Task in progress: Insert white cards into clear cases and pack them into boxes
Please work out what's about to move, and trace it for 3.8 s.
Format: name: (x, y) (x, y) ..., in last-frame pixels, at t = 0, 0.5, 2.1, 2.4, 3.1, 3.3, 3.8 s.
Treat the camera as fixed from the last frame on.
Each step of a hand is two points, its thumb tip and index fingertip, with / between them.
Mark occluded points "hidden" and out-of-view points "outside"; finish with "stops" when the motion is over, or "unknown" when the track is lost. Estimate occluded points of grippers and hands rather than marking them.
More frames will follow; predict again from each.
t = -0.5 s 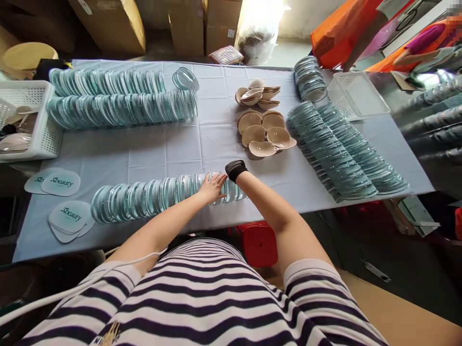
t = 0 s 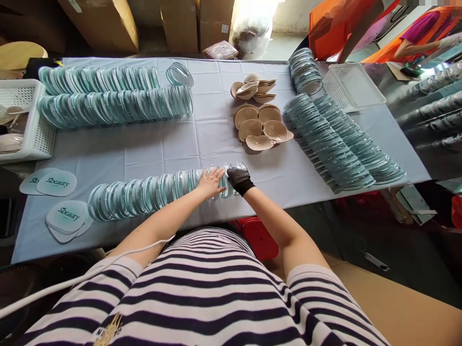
stack of white oval cards: (68, 218) (68, 218) (68, 218) (68, 218) (82, 214) (83, 215) (72, 216)
left hand: (225, 187)/(225, 171) (225, 187)/(224, 171) (209, 182)/(207, 164) (85, 216)/(68, 210) (88, 222)/(82, 217) (86, 222)/(81, 217) (73, 225)/(72, 212)
right hand: (229, 176)/(229, 175) (229, 201)/(227, 200) unknown

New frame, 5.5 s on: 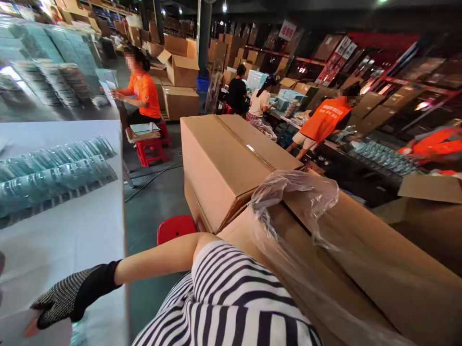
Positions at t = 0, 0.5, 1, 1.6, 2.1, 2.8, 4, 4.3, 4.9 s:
white oval card: hidden hidden hidden hidden (76, 277) (66, 304) hidden hidden hidden

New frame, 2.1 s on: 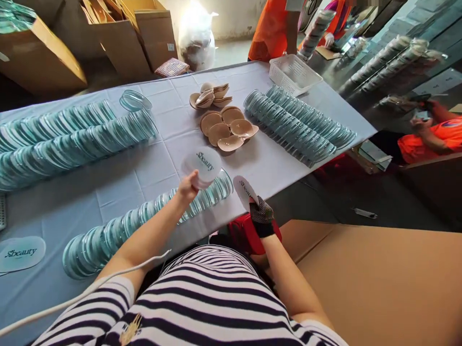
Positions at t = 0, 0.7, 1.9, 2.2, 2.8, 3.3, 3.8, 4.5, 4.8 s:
stack of white oval cards: (201, 165) (219, 160) (211, 165) (203, 164) (205, 165) (206, 166) (189, 173) stops
white oval card: (245, 192) (229, 190) hidden hidden hidden hidden hidden hidden hidden
white oval card: hidden hidden hidden hidden hidden hidden (220, 182) (208, 204) hidden
left hand: (198, 171)/(198, 167) (217, 163)/(216, 160) (214, 170)/(214, 168) (199, 167)/(199, 165) (202, 169)/(202, 165) (202, 170)/(202, 166) (189, 176)/(188, 173) (185, 175)/(185, 170) (185, 175)/(185, 170)
right hand: (250, 200)/(248, 200) (234, 193)/(235, 194) unknown

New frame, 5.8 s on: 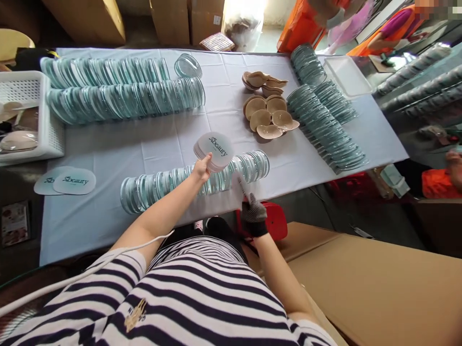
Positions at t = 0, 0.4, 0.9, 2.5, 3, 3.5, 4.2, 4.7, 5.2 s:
stack of white oval cards: (214, 150) (220, 151) (221, 150) hidden hidden hidden (211, 141) (205, 149) (206, 150)
white oval card: (240, 188) (236, 188) (231, 185) hidden hidden hidden hidden hidden hidden
white oval card: hidden hidden hidden hidden hidden (185, 162) (252, 138) (220, 195) (217, 183)
right hand: (245, 198)/(247, 193) (240, 196)/(239, 192) (235, 183)/(237, 185) unknown

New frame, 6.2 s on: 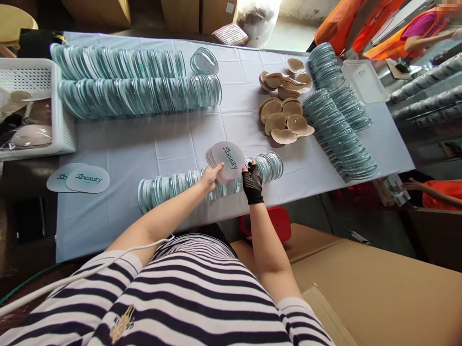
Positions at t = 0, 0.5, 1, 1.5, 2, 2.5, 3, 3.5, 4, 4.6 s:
stack of white oval cards: (224, 160) (216, 164) (210, 161) (209, 162) (209, 162) (205, 170) (197, 174) (191, 161) stops
white oval card: hidden (236, 177) (217, 193) hidden hidden hidden hidden hidden hidden hidden
white oval card: hidden hidden hidden hidden hidden hidden (207, 171) (208, 200) hidden hidden
left hand: (224, 163)/(223, 159) (217, 167)/(216, 164) (208, 162)/(207, 159) (207, 164)/(207, 161) (208, 163)/(206, 161) (207, 173)/(206, 171) (201, 173)/(202, 172) (190, 162)/(189, 160) stops
right hand: (244, 170)/(248, 162) (241, 189)/(241, 188) (218, 200)/(223, 197) (220, 197)/(220, 199) (211, 196)/(209, 196) (210, 178)/(215, 166) (215, 179)/(215, 177) (210, 210)/(211, 205) (207, 199)/(208, 199) (200, 188)/(197, 192)

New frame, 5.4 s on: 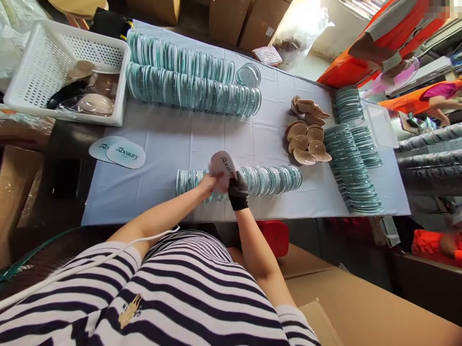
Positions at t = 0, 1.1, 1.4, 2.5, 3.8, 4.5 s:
stack of white oval cards: (217, 171) (212, 160) (211, 160) (197, 156) (200, 160) (189, 157)
left hand: (225, 172)/(224, 170) (210, 160)/(209, 157) (209, 160)/(208, 158) (196, 153)/(195, 154) (201, 159)/(201, 159) (188, 154)/(188, 156)
right hand: (233, 176)/(232, 172) (218, 199)/(217, 197) (215, 195)/(210, 197) (218, 227)/(217, 215) (220, 172)/(224, 164) (208, 225)/(210, 215)

